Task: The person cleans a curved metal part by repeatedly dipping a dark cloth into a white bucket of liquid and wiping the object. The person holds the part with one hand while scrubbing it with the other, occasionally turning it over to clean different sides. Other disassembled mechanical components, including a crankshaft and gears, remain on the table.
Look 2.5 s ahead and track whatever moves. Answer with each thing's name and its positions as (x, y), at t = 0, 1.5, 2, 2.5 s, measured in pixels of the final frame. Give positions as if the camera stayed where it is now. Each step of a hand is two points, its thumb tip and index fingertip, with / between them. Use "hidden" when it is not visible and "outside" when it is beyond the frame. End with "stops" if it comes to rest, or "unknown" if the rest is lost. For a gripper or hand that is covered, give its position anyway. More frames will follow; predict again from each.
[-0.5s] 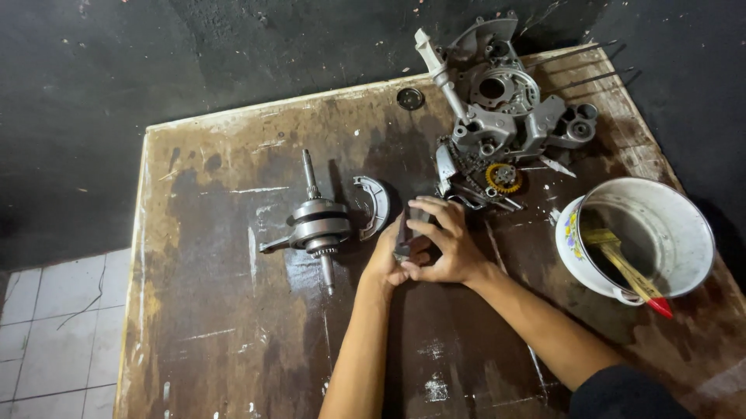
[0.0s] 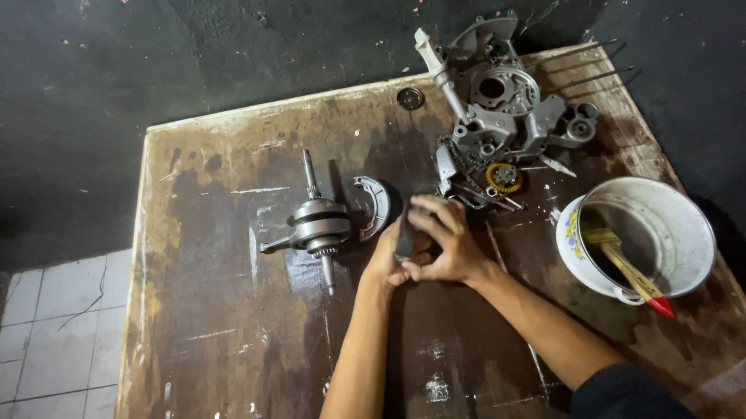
right hand: (405, 263)/(414, 213) (408, 272)/(407, 228) (411, 260)/(410, 223) (411, 280)/(402, 244)

